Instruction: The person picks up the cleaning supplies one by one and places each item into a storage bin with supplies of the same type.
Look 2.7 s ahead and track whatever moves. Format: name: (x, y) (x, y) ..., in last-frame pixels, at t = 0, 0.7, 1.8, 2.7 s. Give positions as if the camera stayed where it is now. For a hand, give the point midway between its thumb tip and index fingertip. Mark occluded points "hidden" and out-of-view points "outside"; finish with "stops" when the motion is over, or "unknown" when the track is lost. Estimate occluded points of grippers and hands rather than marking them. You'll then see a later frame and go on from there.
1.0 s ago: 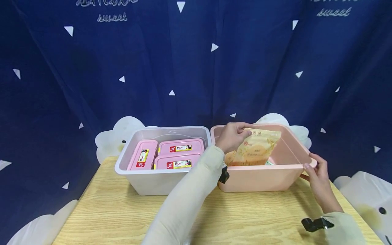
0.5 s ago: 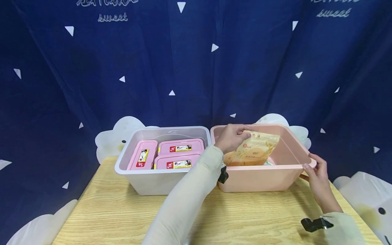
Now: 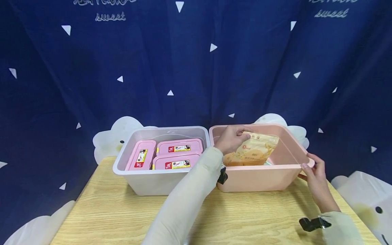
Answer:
yellow-orange refill pouch: (251, 151) (244, 155) (238, 160) (238, 160)
left hand: (253, 134) (247, 136) (241, 175) (209, 203)

